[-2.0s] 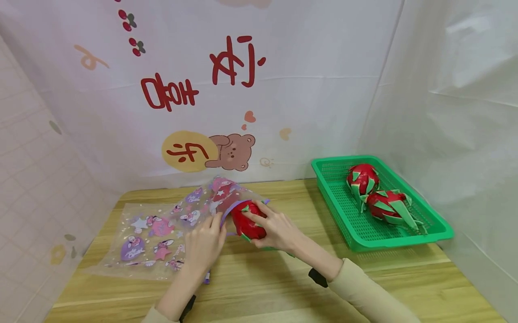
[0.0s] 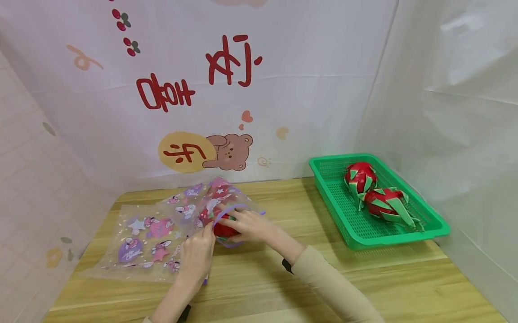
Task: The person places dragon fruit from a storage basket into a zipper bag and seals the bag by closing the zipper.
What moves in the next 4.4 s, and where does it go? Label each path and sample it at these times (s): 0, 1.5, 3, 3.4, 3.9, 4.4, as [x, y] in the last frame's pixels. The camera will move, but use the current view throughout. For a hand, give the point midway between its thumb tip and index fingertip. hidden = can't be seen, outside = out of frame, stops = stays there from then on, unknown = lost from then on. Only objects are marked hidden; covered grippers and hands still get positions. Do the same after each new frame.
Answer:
red dragon fruit: [227, 225] [232, 230] [219, 221] [216, 216] [215, 221] [212, 218]
left hand: [211, 230] [214, 226] [210, 226] [213, 224] [203, 230] [195, 244]
right hand: [222, 234] [235, 230] [225, 227] stops

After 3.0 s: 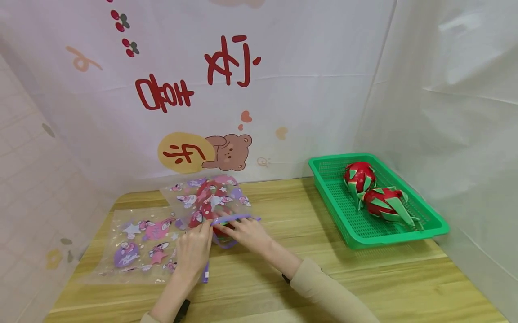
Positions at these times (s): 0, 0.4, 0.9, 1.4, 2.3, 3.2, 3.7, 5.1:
red dragon fruit: [219, 222] [215, 216] [215, 221] [211, 218] [208, 217] [211, 219] [211, 219] [222, 192]
red dragon fruit: [214, 191] [214, 191] [214, 191] [214, 191] [214, 191] [214, 191] [214, 191] [205, 208]
clear cartoon-print zipper bag: [210, 203] [210, 202] [208, 204] [207, 205] [207, 206] [208, 208] [208, 207] [219, 197]
left hand: [210, 227] [212, 225] [202, 231] [195, 245] [194, 242] [188, 245] [190, 237] [183, 183]
right hand: [224, 227] [222, 233] [226, 231] [223, 230] [218, 223] [254, 228] [246, 226] [266, 177]

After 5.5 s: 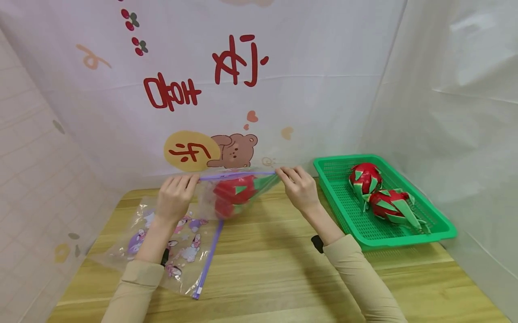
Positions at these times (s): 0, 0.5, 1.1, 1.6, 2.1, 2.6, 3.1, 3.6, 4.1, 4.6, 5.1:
red dragon fruit: [237, 188] [249, 193] [248, 193] [244, 209] [240, 248] [242, 253] [244, 254] [244, 252] [244, 236] [246, 221] [249, 218]
red dragon fruit: [224, 208] [235, 212] [234, 212] [231, 216] [236, 200] [234, 203] [235, 201] [236, 201] [238, 199] [230, 214] [230, 215]
clear cartoon-print zipper bag: [232, 194] [241, 197] [241, 198] [239, 207] [246, 231] [246, 232] [246, 232] [246, 232] [243, 223] [239, 215] [241, 213]
left hand: [195, 176] [207, 189] [201, 190] [216, 194] [220, 209] [217, 217] [214, 214] [215, 214] [218, 207] [215, 198] [231, 197]
right hand: [281, 170] [290, 168] [292, 170] [253, 190] [221, 212] [222, 216] [225, 215] [223, 213] [237, 211] [249, 205] [256, 199]

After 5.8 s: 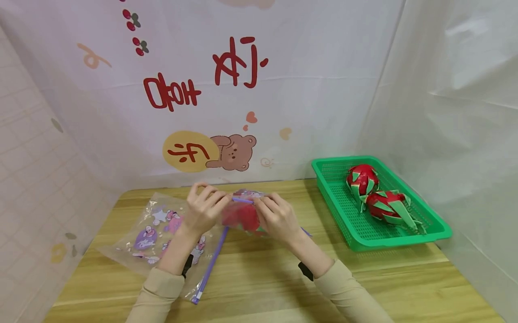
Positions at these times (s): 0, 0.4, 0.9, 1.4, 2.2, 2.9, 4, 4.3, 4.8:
red dragon fruit: [250, 218] [251, 212] [250, 208] [248, 208] [261, 225] [265, 224] [264, 200] [258, 196] [247, 193]
red dragon fruit: [231, 215] [227, 212] [221, 208] [223, 209] [231, 208] [244, 208] [228, 202] [222, 203] [210, 201]
clear cartoon-print zipper bag: [242, 214] [240, 208] [238, 205] [239, 206] [250, 217] [258, 218] [249, 203] [242, 201] [232, 197]
right hand: [254, 204] [264, 204] [275, 203] [295, 199] [307, 216] [335, 205] stops

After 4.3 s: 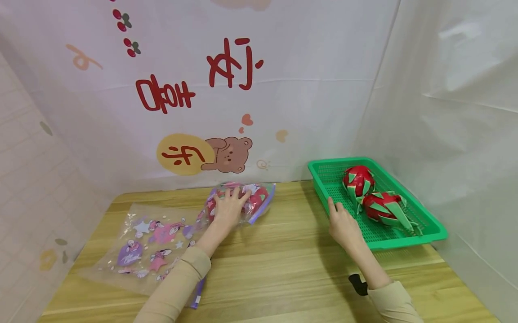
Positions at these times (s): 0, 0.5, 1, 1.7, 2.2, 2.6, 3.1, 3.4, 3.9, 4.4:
red dragon fruit: [254, 199] [243, 196] [234, 196] [230, 198] stops
red dragon fruit: [217, 207] [204, 205] [198, 203] stops
clear cartoon-print zipper bag: [238, 204] [227, 200] [219, 199] [196, 206] stops
clear cartoon-print zipper bag: [151, 250] [151, 250] [151, 250] [151, 250] [133, 261] [130, 257] [117, 255] [103, 256] hidden [245, 207]
left hand: [245, 202] [231, 197] [223, 199] [214, 205] [194, 252] [178, 249] [158, 232] [142, 215] [205, 192] [257, 226]

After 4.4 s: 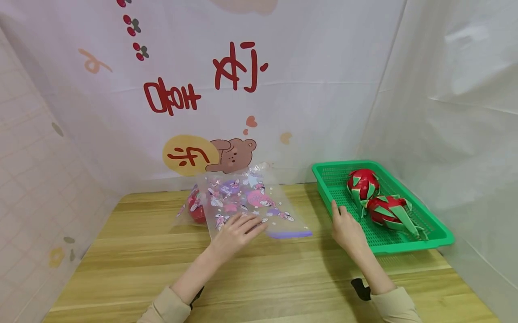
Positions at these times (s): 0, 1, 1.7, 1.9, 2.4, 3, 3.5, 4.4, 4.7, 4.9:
clear cartoon-print zipper bag: [247, 205] [247, 200] [247, 199] [251, 199] [254, 198] [261, 198] [268, 200] [275, 201] [276, 203] [278, 204]
left hand: [260, 227] [256, 224] [258, 230] [258, 230] [256, 225] [261, 223] [260, 211] [272, 206] [274, 216] [273, 204]
right hand: [336, 212] [317, 218] [302, 221] [306, 218] [306, 218] [298, 220] [298, 230] [303, 232] [303, 232] [296, 235]

